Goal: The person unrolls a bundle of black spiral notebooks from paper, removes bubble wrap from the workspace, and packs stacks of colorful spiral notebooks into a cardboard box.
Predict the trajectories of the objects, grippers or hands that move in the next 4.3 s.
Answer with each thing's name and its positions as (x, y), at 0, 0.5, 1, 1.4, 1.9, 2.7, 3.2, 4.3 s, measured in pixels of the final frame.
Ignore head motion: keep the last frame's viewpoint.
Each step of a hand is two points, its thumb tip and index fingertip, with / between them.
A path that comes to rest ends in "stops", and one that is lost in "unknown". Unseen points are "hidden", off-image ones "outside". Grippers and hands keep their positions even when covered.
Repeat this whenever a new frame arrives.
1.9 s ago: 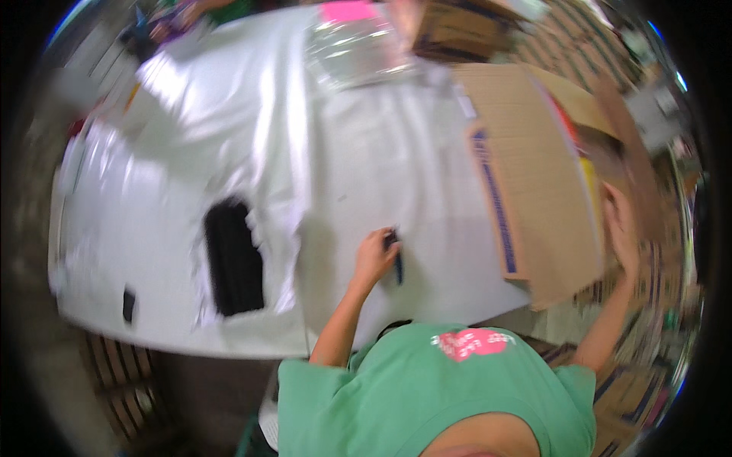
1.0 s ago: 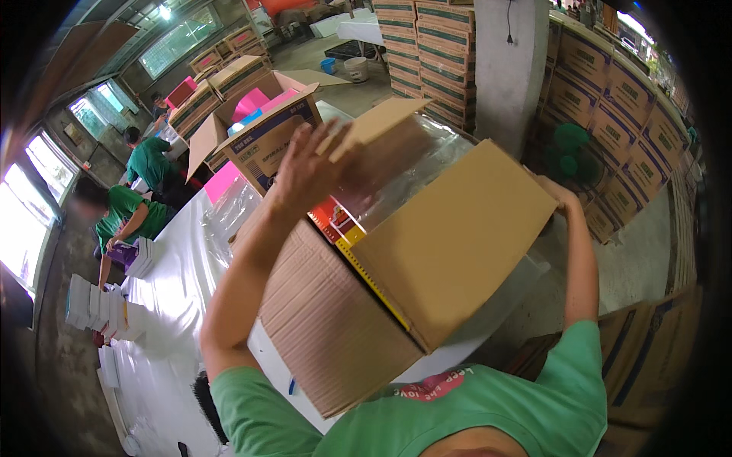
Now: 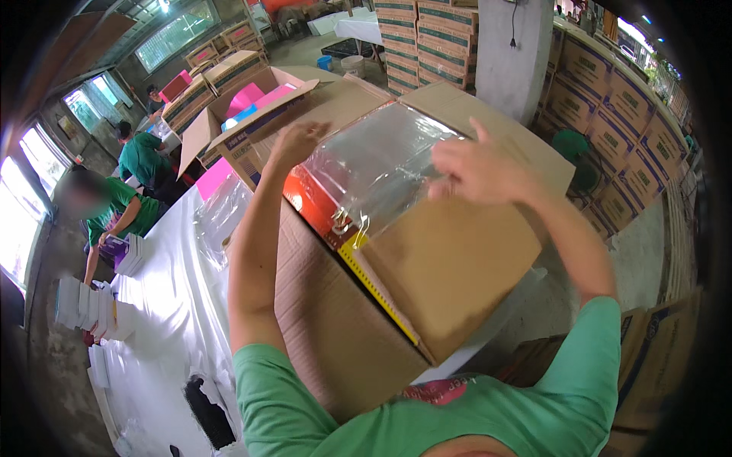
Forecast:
large cardboard notebook box: (395, 228) (404, 240) (403, 248) (401, 222) (387, 235) stops
clear plastic sheet: (377, 171) (377, 171) (377, 171) (417, 177) (413, 178) (415, 142) hidden hidden
left hand: (332, 126)/(320, 128) (340, 167)/(307, 139) (333, 160)/(309, 145) (351, 284)/(342, 244) (397, 294)/(389, 258) (403, 294)/(394, 257) (394, 284)/(383, 249) (394, 287)/(377, 243)
right hand: (437, 182)/(447, 171) (555, 332)/(559, 330) (541, 323)/(550, 296) (372, 269)/(353, 202) (409, 253)/(392, 185) (424, 190)/(422, 172) unknown

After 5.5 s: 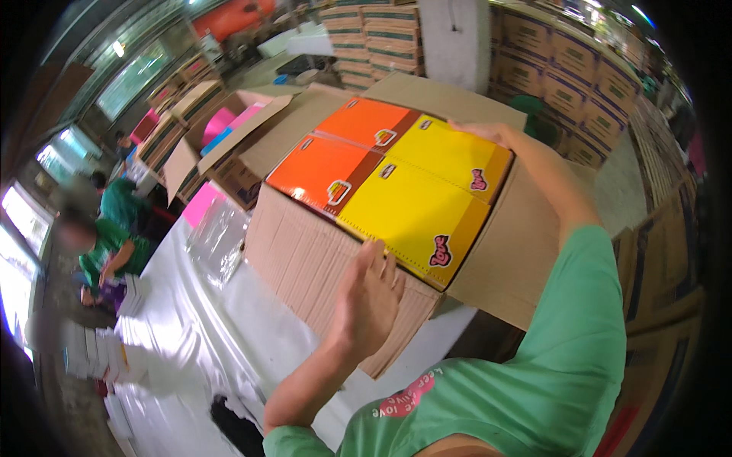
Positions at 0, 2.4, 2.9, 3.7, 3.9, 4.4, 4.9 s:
stack of yellow notebooks: (452, 154) (149, 343) (195, 438) (199, 451) stops
stack of yellow notebooks: (414, 219) (414, 219) (414, 219) (414, 219) (414, 219) (389, 245) (410, 230)
left hand: (362, 250)/(373, 235) (174, 337)/(145, 271) (183, 434)/(191, 430) (182, 432)/(155, 424) (180, 392)/(145, 373) (392, 269)/(366, 223) (402, 246)/(364, 216)
right hand: (449, 123)/(446, 131) (170, 324)/(100, 232) (194, 433)/(200, 429) (267, 396)/(265, 385) (346, 362)/(379, 280) (429, 181)/(426, 171) (404, 174)/(404, 193)

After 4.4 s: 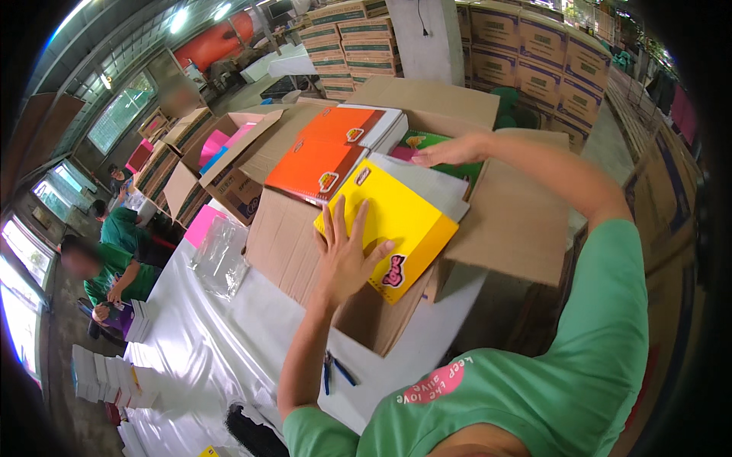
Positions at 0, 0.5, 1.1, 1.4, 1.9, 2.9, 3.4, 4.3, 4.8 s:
stack of yellow notebooks: (387, 226) (403, 203) (393, 199) (391, 191) (398, 181) (511, 127) (421, 269) outside outside
left hand: (392, 245)/(363, 206) (397, 217)/(360, 195) (411, 216)/(372, 197) (425, 213)/(383, 190) (367, 215)/(331, 200) (419, 163)/(424, 143) (343, 250)/(365, 238) outside outside
right hand: (415, 163)/(413, 160) (392, 160)/(394, 181) (380, 148)/(384, 174) (388, 157)/(384, 178) (410, 135)/(391, 135) (568, 105)/(552, 95) (499, 163)/(471, 150) outside outside/(202, 446)

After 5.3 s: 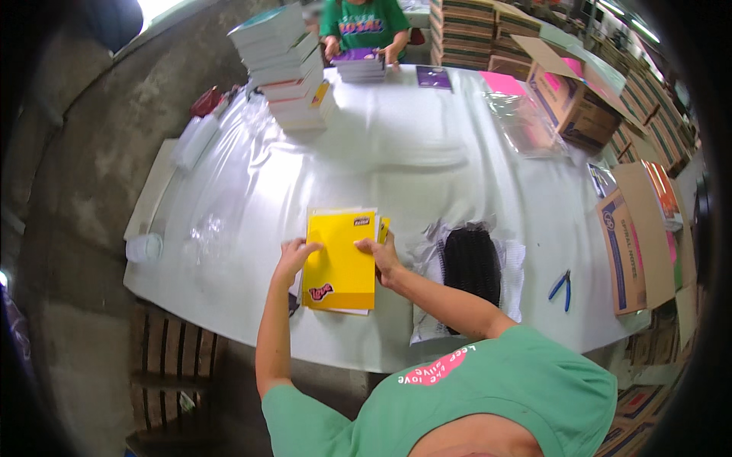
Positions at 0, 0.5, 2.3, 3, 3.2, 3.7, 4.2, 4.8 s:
stack of orange notebooks: (663, 203) (663, 203) (656, 186) (660, 189) (658, 188) (660, 187) (663, 200) (684, 205)
left hand: (318, 244)/(307, 241) (308, 241)/(284, 235) (659, 219)/(677, 217) (660, 218)/(679, 209) (655, 220)/(678, 209) (659, 210)/(675, 202) (662, 222)/(675, 226) (682, 236)/(692, 266)
right hand: (358, 243)/(372, 230) (457, 258)/(445, 231) (666, 230)/(654, 233) (667, 226)/(662, 227) (666, 226)/(662, 229) (678, 215)/(666, 216) (675, 215)/(660, 215) (696, 219)/(684, 207)

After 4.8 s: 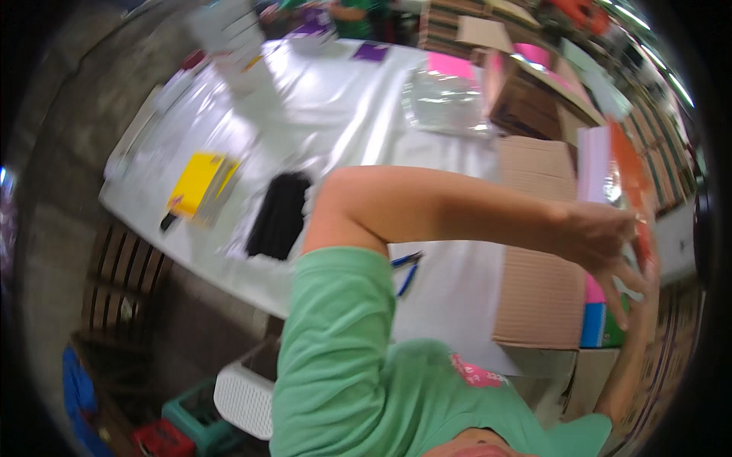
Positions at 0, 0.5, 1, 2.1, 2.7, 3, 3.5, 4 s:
stack of orange notebooks: (618, 194) (417, 83) (191, 169) stops
left hand: (606, 247)/(622, 309) (173, 187)/(156, 192) (162, 208)/(174, 191) (170, 110)/(168, 95) (632, 197)/(626, 207) (624, 184)/(609, 204) (625, 191)/(601, 191) (627, 198)/(615, 207)
right hand: (645, 226)/(623, 202) (432, 79)/(436, 76) (190, 167)/(207, 162) (680, 231)/(675, 210) (633, 248)/(624, 240) (636, 237)/(623, 235) (638, 242)/(622, 245) (636, 218)/(630, 220)

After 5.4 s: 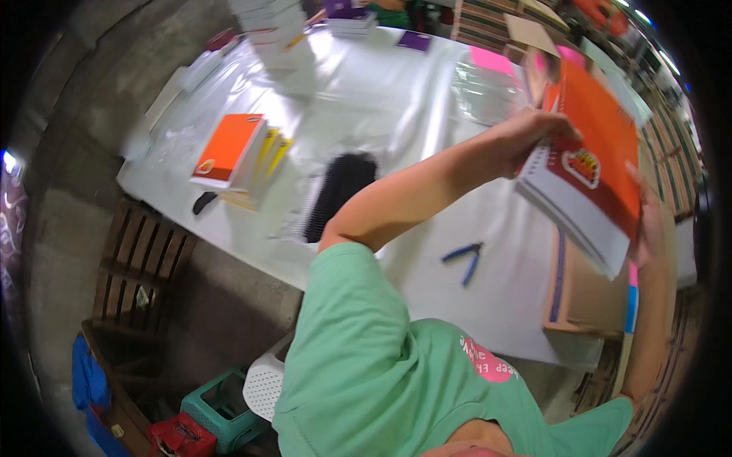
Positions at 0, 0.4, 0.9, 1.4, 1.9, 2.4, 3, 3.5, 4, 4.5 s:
stack of orange notebooks: (586, 160) (236, 104) (226, 139) (216, 108) hidden hidden hidden hidden hidden hidden
stack of green spiral notebooks: (646, 315) (646, 315) (646, 315) (646, 315) (646, 315) (631, 301) (632, 310) (633, 311) (643, 306) (636, 305)
left hand: (573, 130)/(576, 137) (225, 97)/(240, 93) (211, 146)/(218, 146) (161, 97)/(158, 82) (618, 231)/(640, 215) (606, 375)/(623, 373) (604, 362)/(614, 360) (609, 362)/(627, 360) (652, 275)/(676, 273) (617, 295)/(634, 265)
right hand: (634, 165)/(613, 158) (305, 89)/(298, 90) (240, 137)/(245, 137) (394, 103)/(386, 85) (678, 344)/(678, 333) (644, 294)/(644, 302) (650, 281)/(637, 282) (652, 283)/(640, 284) (659, 282)/(653, 283) (649, 296)/(648, 287)

